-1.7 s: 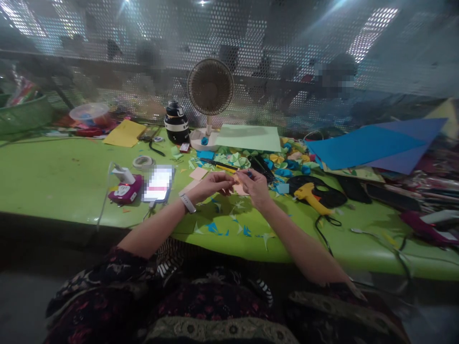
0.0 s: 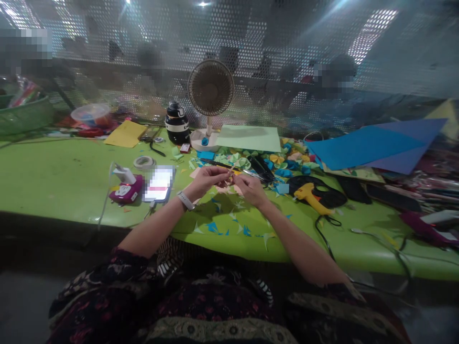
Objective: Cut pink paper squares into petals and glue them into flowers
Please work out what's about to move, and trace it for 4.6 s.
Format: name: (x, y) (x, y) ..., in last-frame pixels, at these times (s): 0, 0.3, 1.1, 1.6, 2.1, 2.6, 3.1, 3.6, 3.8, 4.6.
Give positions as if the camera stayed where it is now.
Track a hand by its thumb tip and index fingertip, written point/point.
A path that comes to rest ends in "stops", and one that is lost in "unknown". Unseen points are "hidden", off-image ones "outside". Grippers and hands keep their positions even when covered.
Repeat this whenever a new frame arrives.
left hand: (231, 175)/(231, 174) (231, 175)/(231, 175) (231, 176)/(231, 177) (231, 174)/(229, 177) (225, 166)/(221, 171) (228, 170)/(225, 169) (226, 169)/(225, 170) (228, 169)/(222, 173) stops
right hand: (232, 176)/(233, 187) (232, 178)/(235, 189) (232, 179)/(239, 190) (231, 179)/(238, 190) (227, 181)/(226, 179) (230, 180)/(227, 178) (228, 182)/(225, 182) (227, 181)/(225, 183) (228, 180)/(227, 185) (225, 184)/(226, 187)

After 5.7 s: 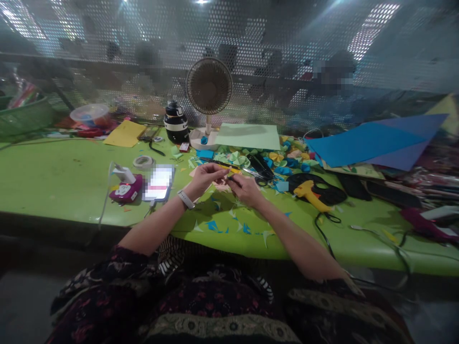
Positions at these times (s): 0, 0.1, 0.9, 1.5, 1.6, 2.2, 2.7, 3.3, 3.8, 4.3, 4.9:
right hand: (226, 181)/(228, 187) (226, 181)/(227, 187) (227, 179)/(230, 187) (226, 180)/(228, 186) (226, 180)/(227, 186) (228, 180)/(224, 177) (228, 181)/(224, 179) (227, 182)/(225, 180) (227, 182)/(226, 181) (226, 182)/(227, 182) (232, 176)/(231, 179)

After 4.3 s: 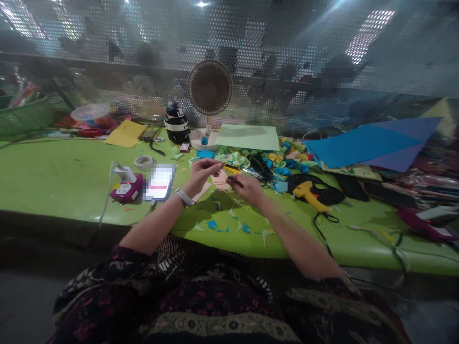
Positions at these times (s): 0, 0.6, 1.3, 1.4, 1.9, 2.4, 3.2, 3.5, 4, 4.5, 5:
dark blue pen: (236, 181) (239, 178) (244, 178) (244, 178) (242, 179) (242, 180) (234, 186) (235, 192) (259, 180) (259, 177) (264, 194)
pink paper petal: (222, 169) (224, 169) (232, 173) (232, 173) (233, 174) (232, 176) (215, 163) (216, 163) (225, 176) (234, 182) (235, 181)
left hand: (224, 165)/(220, 167) (225, 167)/(221, 167) (229, 173)/(227, 173) (230, 173)/(227, 173) (231, 179)/(230, 176) (231, 180)/(231, 177) (220, 160)/(217, 164) (219, 159)/(216, 163) (227, 174)/(225, 174) (230, 186)/(232, 182) (234, 192)/(236, 189)
right hand: (226, 182)/(227, 182) (232, 176)/(231, 179) (236, 176)/(235, 176) (236, 176)/(234, 176) (234, 178)/(231, 174) (233, 179)/(229, 177) (229, 189)/(225, 189) (229, 197)/(225, 193) (258, 184)/(258, 187) (257, 181)/(258, 182) (308, 193)/(310, 190)

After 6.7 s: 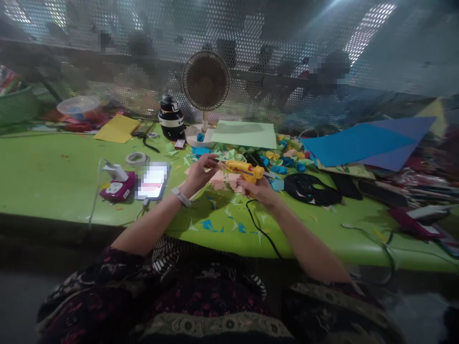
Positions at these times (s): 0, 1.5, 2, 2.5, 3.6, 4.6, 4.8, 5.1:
yellow hot glue gun: (247, 171) hidden (244, 173) (243, 173) hidden (303, 194) stops

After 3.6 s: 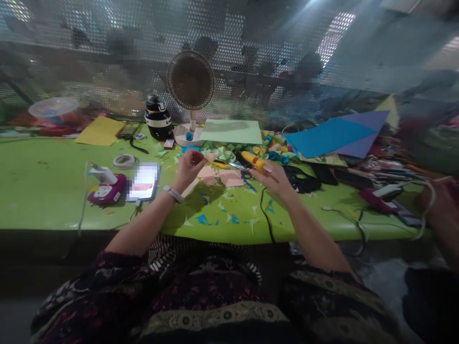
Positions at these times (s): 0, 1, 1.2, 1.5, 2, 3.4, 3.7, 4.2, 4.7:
pink paper petal: (209, 157) (210, 158) (210, 157) (212, 158) (214, 160) (220, 166) (219, 166) (220, 167) (219, 161)
pink paper petal: hidden hidden (209, 180) (209, 180) (212, 181) (220, 173) (220, 172) (220, 171) (222, 165)
left hand: (207, 161)/(201, 158) (205, 160)/(201, 157) (204, 160)/(204, 159) (205, 163)/(208, 162) (209, 165)/(211, 165) (216, 173)/(218, 172) (216, 173)/(218, 173) (217, 172)/(217, 173) (216, 166)/(214, 165)

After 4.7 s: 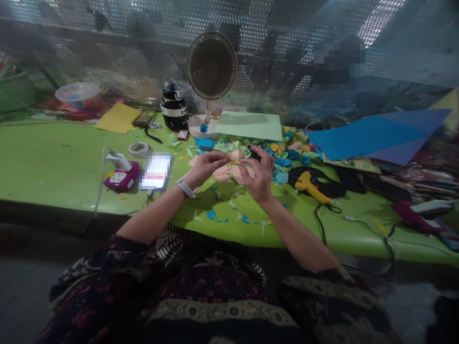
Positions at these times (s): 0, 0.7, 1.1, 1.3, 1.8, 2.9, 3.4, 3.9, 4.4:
left hand: (230, 161)/(228, 160) (231, 163)/(232, 161) (233, 166)/(234, 165) (233, 166)/(234, 165) (230, 166)/(232, 165) (231, 164)/(232, 166) (234, 167)/(236, 167) (235, 167)/(237, 167) (234, 167)/(231, 163)

